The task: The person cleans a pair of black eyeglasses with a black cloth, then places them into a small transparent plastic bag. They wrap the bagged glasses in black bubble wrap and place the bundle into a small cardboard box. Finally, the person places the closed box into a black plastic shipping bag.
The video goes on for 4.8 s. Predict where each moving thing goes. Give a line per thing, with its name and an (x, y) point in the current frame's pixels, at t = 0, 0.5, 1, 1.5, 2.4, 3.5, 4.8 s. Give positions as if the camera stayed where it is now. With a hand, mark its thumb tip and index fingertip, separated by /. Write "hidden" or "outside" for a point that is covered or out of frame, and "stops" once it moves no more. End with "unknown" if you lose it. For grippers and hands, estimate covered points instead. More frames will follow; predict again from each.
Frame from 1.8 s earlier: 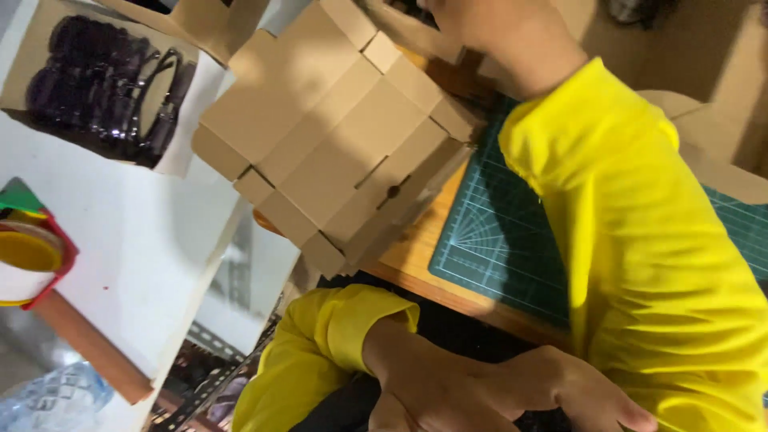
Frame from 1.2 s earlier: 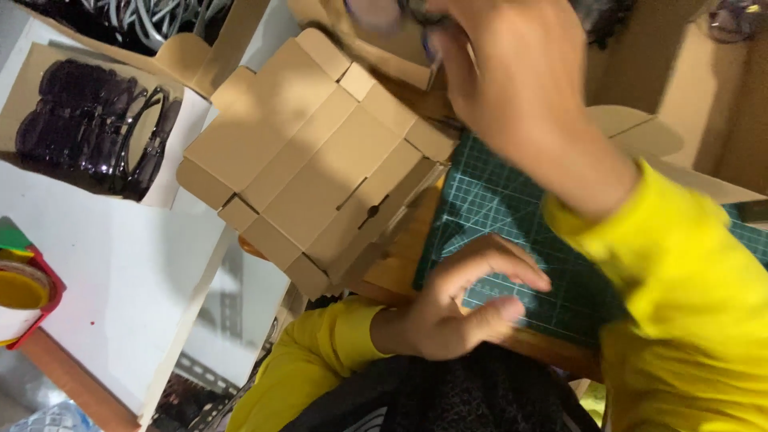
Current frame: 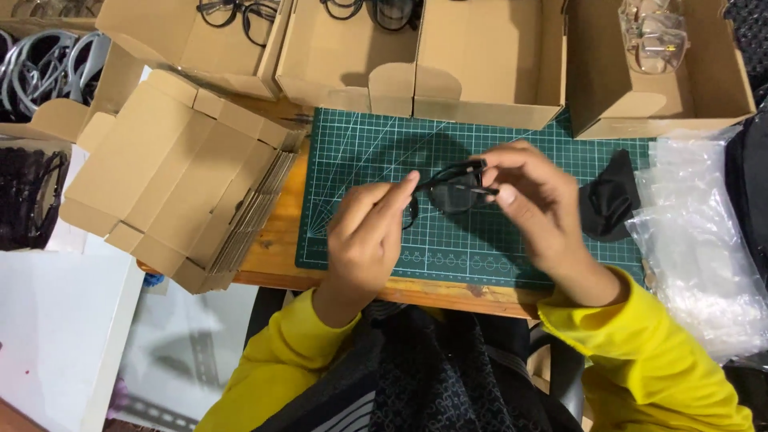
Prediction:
black eyeglasses: (434, 192) (433, 197) (424, 195) (415, 207) (410, 199) (452, 223) (449, 220)
left hand: (402, 198)/(416, 179) (394, 199)/(413, 193) (360, 208)/(370, 201) (354, 221)/(363, 229) (324, 212)/(321, 214) (355, 189)/(358, 185) (386, 213)/(385, 194)
right hand: (495, 189)/(474, 164) (483, 186)/(457, 172) (490, 165)/(471, 166) (436, 206)/(441, 192) (501, 194)/(506, 189) (512, 146)/(523, 123) (547, 168)/(572, 160)

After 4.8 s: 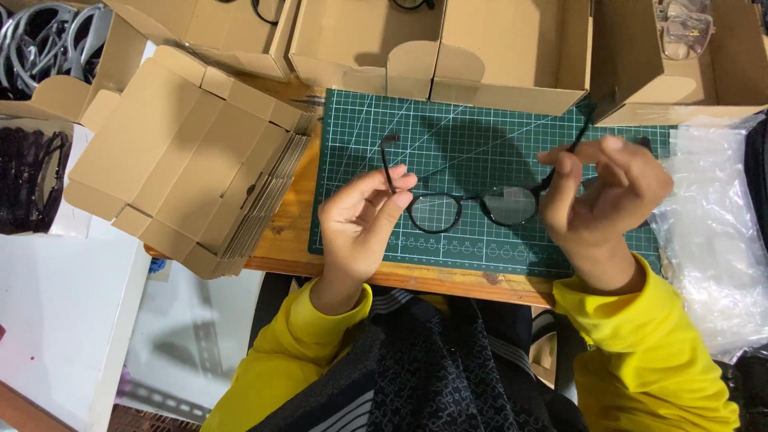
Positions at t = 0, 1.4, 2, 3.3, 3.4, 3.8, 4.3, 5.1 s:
black eyeglasses: (472, 204) (433, 199) (425, 226) (473, 200) (472, 195) (471, 197) (471, 203) (459, 210)
left hand: (405, 196)/(404, 176) (435, 248)/(425, 247) (357, 199)/(373, 154) (365, 188)/(375, 161) (365, 188)/(373, 167) (367, 185)/(372, 168) (367, 185)/(374, 165) (379, 197)/(385, 176)
right hand: (577, 150)/(609, 141) (472, 267)/(475, 216) (528, 221)/(499, 226) (533, 166)/(525, 147) (528, 169)/(520, 149) (527, 168)/(521, 148) (536, 164)/(525, 149) (544, 149)/(543, 150)

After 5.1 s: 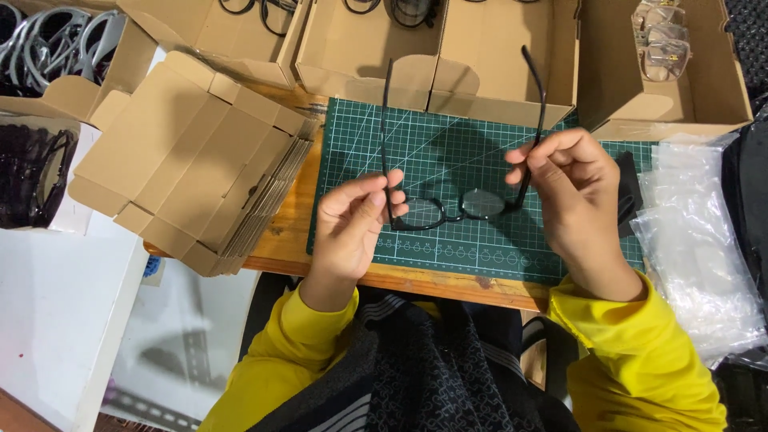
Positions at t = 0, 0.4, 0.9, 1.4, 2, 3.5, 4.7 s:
black eyeglasses: (454, 210) (453, 191) (441, 166) (440, 198) (475, 191) (462, 183) (463, 190)
black cleaning cloth: (628, 190) (628, 190) (628, 190) (628, 190) (628, 190) (628, 190) (557, 161)
left hand: (377, 197)/(384, 177) (399, 224)/(399, 203) (461, 244)/(478, 247) (414, 203)/(362, 159) (408, 205)/(418, 193) (407, 207)/(400, 193) (405, 209)/(407, 199)
right hand: (534, 154)/(532, 155) (538, 152)/(541, 152) (473, 259)/(471, 238) (506, 262)/(487, 242) (595, 180)/(567, 169) (624, 136)/(629, 118) (565, 171)/(555, 160)

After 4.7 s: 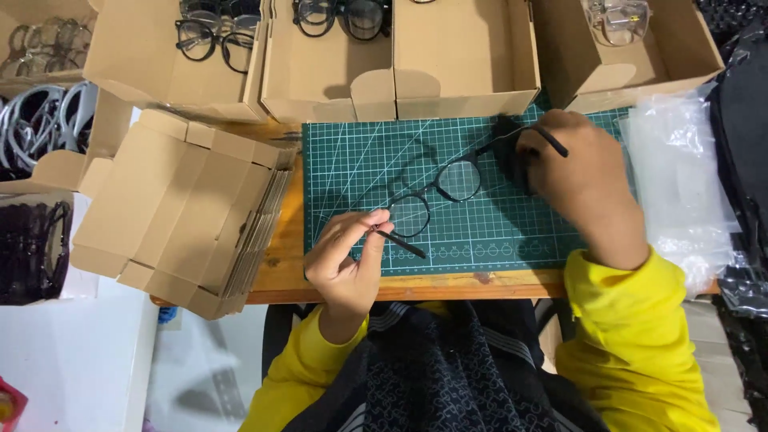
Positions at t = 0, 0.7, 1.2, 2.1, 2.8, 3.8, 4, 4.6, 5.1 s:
black eyeglasses: (433, 194) (429, 193) (421, 183) (483, 197) stops
black cleaning cloth: (512, 154) (537, 175) (492, 160) (519, 164) (509, 177) (523, 170) (520, 165) (514, 179) (524, 169)
left hand: (383, 222)/(380, 213) (380, 224)/(369, 216) (380, 230)/(363, 226) (446, 254)/(461, 251) (450, 276)/(468, 265) (461, 265)/(461, 260) stops
right hand: (539, 153)/(527, 143) (592, 125)/(600, 155) (539, 146)/(537, 162) (485, 143)/(500, 147) (474, 180)/(488, 171) (490, 166)/(506, 86) (489, 160)/(504, 91) (482, 181)/(490, 101) (485, 166)/(500, 96)

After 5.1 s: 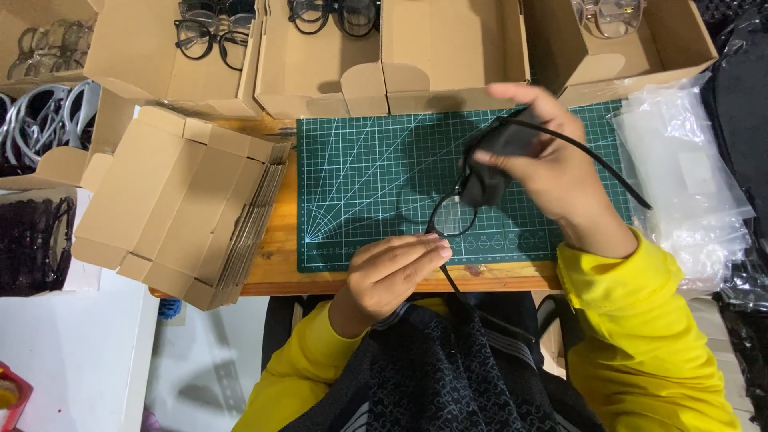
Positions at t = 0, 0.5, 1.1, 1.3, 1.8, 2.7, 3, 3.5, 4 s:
black cleaning cloth: (494, 156) (511, 146) (495, 161) (504, 154) (489, 169) (518, 147) (512, 151) (512, 151) (496, 164)
right hand: (474, 161)/(489, 91) (488, 148)/(508, 83) (469, 166)/(483, 102) (475, 165)/(494, 96) (465, 172)/(474, 105) (488, 147)/(514, 87) (479, 154)/(501, 93) (479, 157)/(500, 93) (468, 172)/(480, 105)

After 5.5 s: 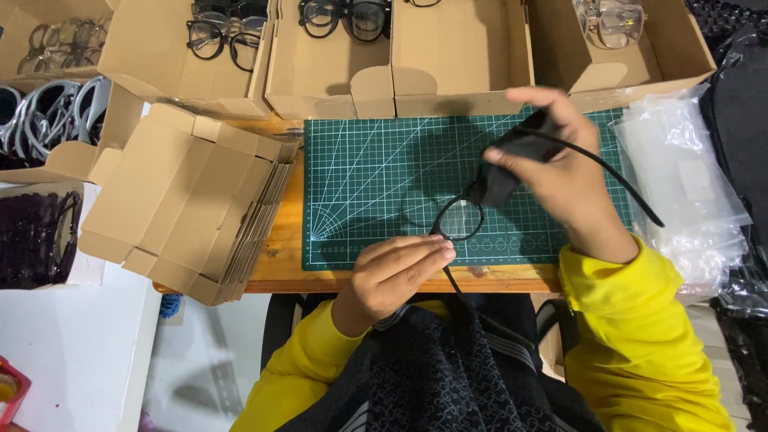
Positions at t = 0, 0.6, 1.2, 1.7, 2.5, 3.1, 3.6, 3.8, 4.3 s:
black eyeglasses: (473, 193) (471, 192) (420, 160) (429, 159) (471, 161) (462, 163) (466, 162) (461, 165) (468, 168)
black cleaning cloth: (514, 156) (504, 165) (489, 176) (485, 179) (472, 188) (465, 193) (469, 189) (460, 204) (465, 194)
left hand: (452, 257)/(453, 252) (449, 257)/(449, 253) (426, 238)/(419, 236) (445, 234)/(443, 235) (474, 243)/(488, 236) (466, 247)/(480, 240) stops
right hand: (485, 159)/(505, 100) (475, 176)/(489, 124) (498, 180)/(478, 123) (477, 195)/(466, 130) (447, 192)/(456, 119) (438, 203)/(462, 101) (449, 195)/(465, 105) (439, 212)/(454, 104) (444, 193)/(477, 102)

